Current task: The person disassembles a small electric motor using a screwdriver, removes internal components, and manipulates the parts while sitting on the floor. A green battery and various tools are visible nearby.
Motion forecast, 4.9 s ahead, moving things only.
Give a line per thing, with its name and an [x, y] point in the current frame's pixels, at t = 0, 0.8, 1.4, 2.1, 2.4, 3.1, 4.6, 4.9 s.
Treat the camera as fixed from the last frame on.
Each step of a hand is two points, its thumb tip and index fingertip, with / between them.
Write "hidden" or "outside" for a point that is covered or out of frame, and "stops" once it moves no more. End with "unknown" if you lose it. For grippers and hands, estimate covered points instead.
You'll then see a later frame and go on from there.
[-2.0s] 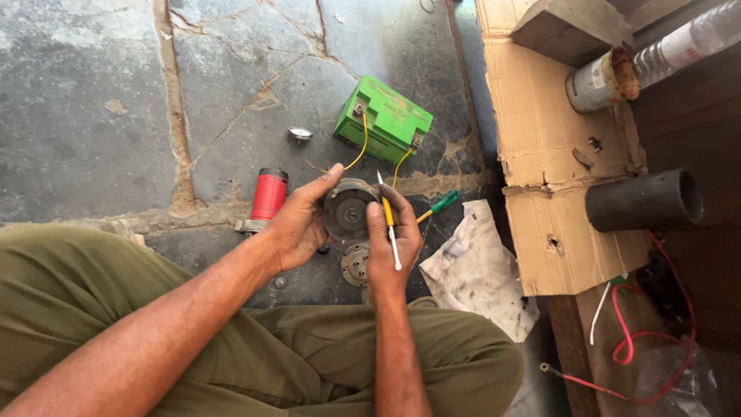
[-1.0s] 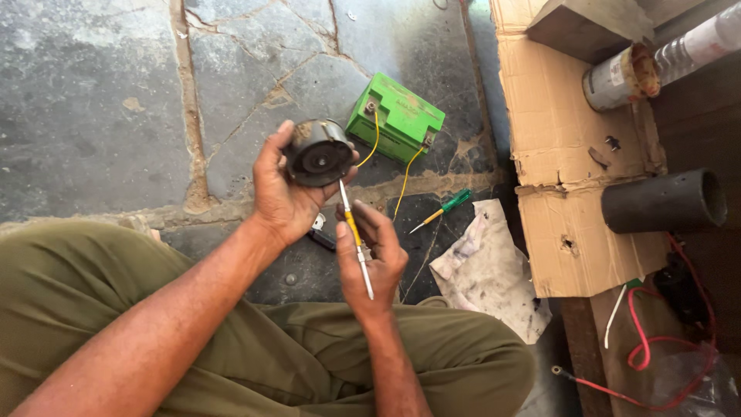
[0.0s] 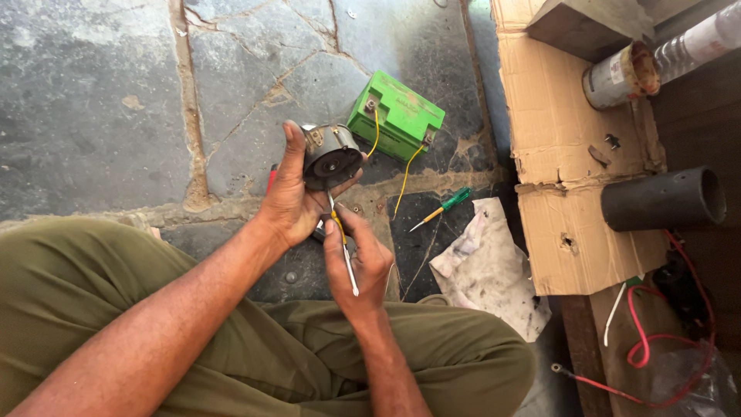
yellow-handled double-ended screwdriver: [339, 229] [338, 225] [361, 222] [353, 221] [346, 225] [344, 227] [353, 226] [365, 218]
left hand: [284, 128]/[338, 138] [277, 123]/[342, 141] [315, 130]/[340, 133] [304, 119]/[333, 139] [306, 120]/[332, 139] [302, 115]/[330, 136] [309, 121]/[322, 140] [309, 122]/[323, 139]
right hand: [335, 223]/[342, 204] [334, 220]/[339, 205] [348, 216]/[360, 193] [350, 218]/[355, 204] [343, 224]/[350, 209] [339, 225]/[346, 210] [354, 213]/[352, 213] [362, 211]/[365, 210]

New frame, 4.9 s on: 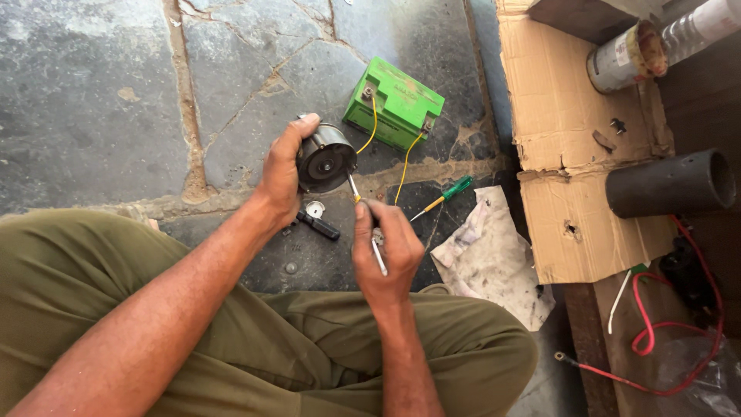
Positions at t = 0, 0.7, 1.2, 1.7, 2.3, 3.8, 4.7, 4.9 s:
yellow-handled double-ended screwdriver: [365, 214] [347, 221] [327, 228] [331, 233] [344, 226] [373, 217] [354, 227] [349, 230]
left hand: [306, 120]/[321, 137] [302, 114]/[325, 135] [283, 120]/[334, 134] [285, 126]/[333, 140] [302, 119]/[323, 136] [341, 146]/[336, 153] [308, 119]/[326, 135] [313, 125]/[329, 141]
right hand: [361, 207]/[365, 206] [345, 214]/[349, 207] [318, 224]/[329, 204] [326, 223]/[333, 207] [340, 215]/[347, 206] [367, 213]/[376, 172] [340, 214]/[348, 196] [336, 214]/[343, 202]

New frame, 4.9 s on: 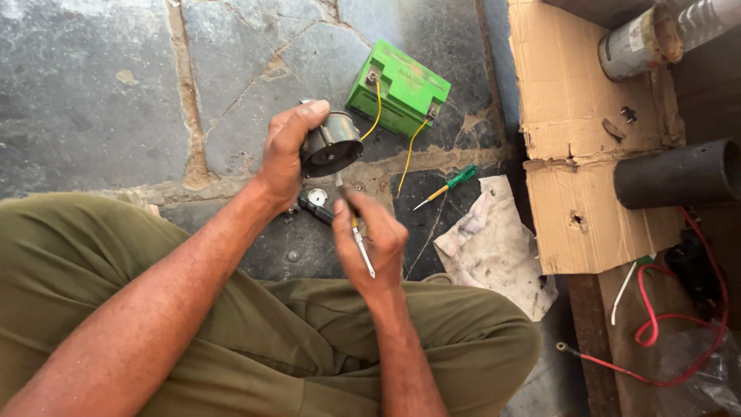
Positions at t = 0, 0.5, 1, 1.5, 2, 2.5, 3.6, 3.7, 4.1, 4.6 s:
yellow-handled double-ended screwdriver: [353, 220] [339, 217] [351, 211] [346, 213] [338, 210] [351, 216] [422, 181] [384, 186] [399, 195] [356, 199]
left hand: [317, 110]/[333, 127] [299, 98]/[330, 119] [294, 95]/[332, 115] [305, 101]/[338, 124] [295, 98]/[312, 112] [305, 102]/[322, 119] [296, 86]/[335, 122] [302, 88]/[336, 123] [305, 89]/[332, 119] [309, 97]/[338, 118]
right hand: [341, 204]/[347, 191] [330, 203]/[329, 190] [344, 194]/[347, 191] [346, 192]/[335, 200] [328, 203]/[329, 189] [336, 202]/[344, 188] [414, 194]/[425, 171] [377, 187]/[374, 177] [404, 182]/[385, 173] [355, 192]/[359, 181]

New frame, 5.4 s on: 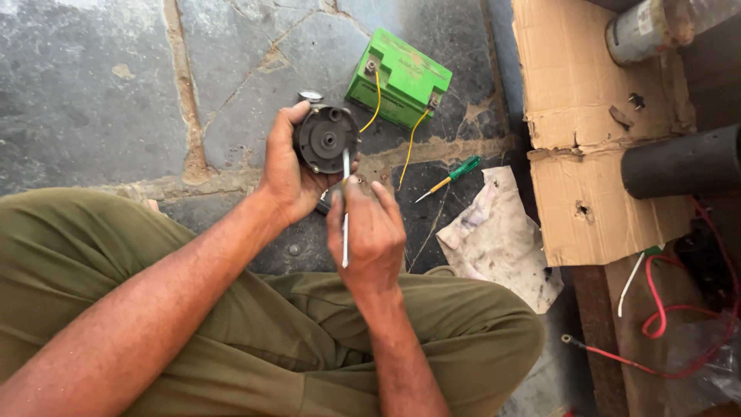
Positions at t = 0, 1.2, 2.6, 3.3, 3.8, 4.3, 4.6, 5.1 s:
round metal motor housing: [326, 139] [333, 141] [311, 130] [330, 141] [346, 147] [341, 139] stops
yellow-handled double-ended screwdriver: [346, 199] [337, 215] [352, 202] [354, 216] [384, 209] [450, 191] [452, 189] [426, 192]
left hand: [299, 104]/[336, 116] [320, 109]/[336, 127] [279, 91]/[340, 106] [308, 102]/[351, 123] [342, 123]/[356, 129] [372, 150]/[347, 102] [366, 145]/[342, 100] [362, 129]/[342, 94]
right hand: [338, 196]/[347, 179] [329, 205]/[337, 187] [351, 200]/[354, 181] [360, 201]/[356, 198] [396, 191]/[382, 188] [437, 187]/[451, 166] [443, 185]/[438, 169] [425, 185]/[411, 168]

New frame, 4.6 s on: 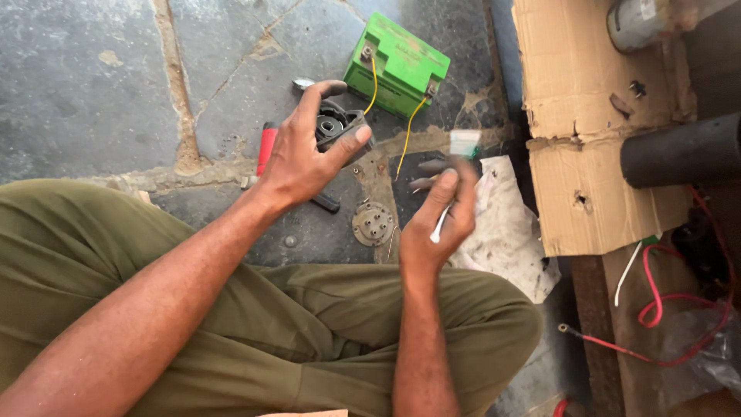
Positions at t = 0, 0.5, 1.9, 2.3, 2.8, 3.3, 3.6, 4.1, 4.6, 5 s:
round metal motor housing: [337, 127] [336, 131] [321, 131] [322, 133] [326, 135] [317, 135] [315, 128] [329, 127] [330, 132] [323, 132]
yellow-handled double-ended screwdriver: [453, 185] [426, 188] [376, 190] [353, 207] [333, 203] [327, 212] [347, 211] [370, 195] [351, 212] [357, 208]
left hand: [366, 138]/[342, 91] [363, 122]/[342, 85] [279, 72]/[343, 115] [278, 73]/[346, 117] [297, 85]/[346, 115] [284, 87]/[349, 107] [280, 83]/[340, 100] [297, 81]/[338, 103] [310, 93]/[334, 109] [304, 91]/[330, 109]
right hand: [444, 181]/[439, 165] [427, 181]/[411, 163] [372, 192]/[380, 160] [345, 203]/[356, 175] [336, 199]/[326, 180] [326, 202]/[324, 185] [349, 197]/[338, 183] [357, 187]/[367, 166] [339, 201]/[348, 184] [343, 197]/[354, 182]

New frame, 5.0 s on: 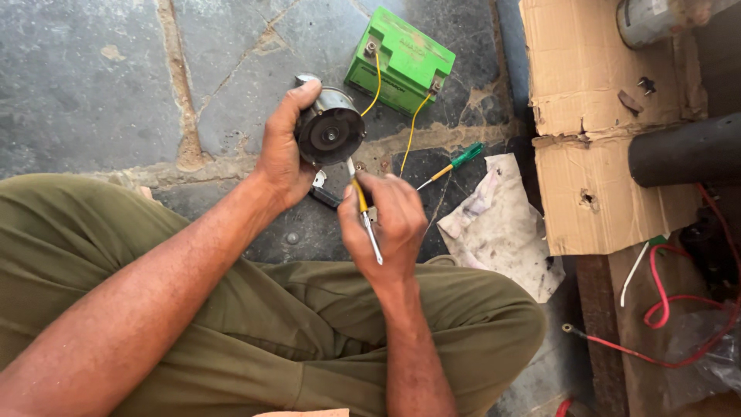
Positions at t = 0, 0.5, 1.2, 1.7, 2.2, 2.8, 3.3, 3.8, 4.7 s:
round metal motor housing: [329, 127] [332, 130] [326, 127] [324, 125] [329, 131] [339, 141] [353, 154] [353, 160] [348, 153]
yellow-handled double-ended screwdriver: [362, 204] [358, 208] [357, 210] [360, 202] [375, 197] [395, 186] [429, 179] [420, 184] [422, 145]
left hand: [310, 85]/[336, 104] [314, 86]/[331, 100] [304, 88]/[331, 103] [304, 83]/[329, 99] [310, 86]/[338, 108] [325, 92]/[349, 123] [373, 197]/[363, 102] [365, 203]/[366, 118] [353, 193]/[356, 105]
right hand: [349, 192]/[360, 177] [344, 195]/[354, 182] [343, 190]/[351, 184] [348, 187]/[356, 178] [364, 186]/[365, 174] [379, 182]/[388, 162] [410, 178]/[420, 163] [427, 174]/[451, 142] [419, 155]/[431, 127]

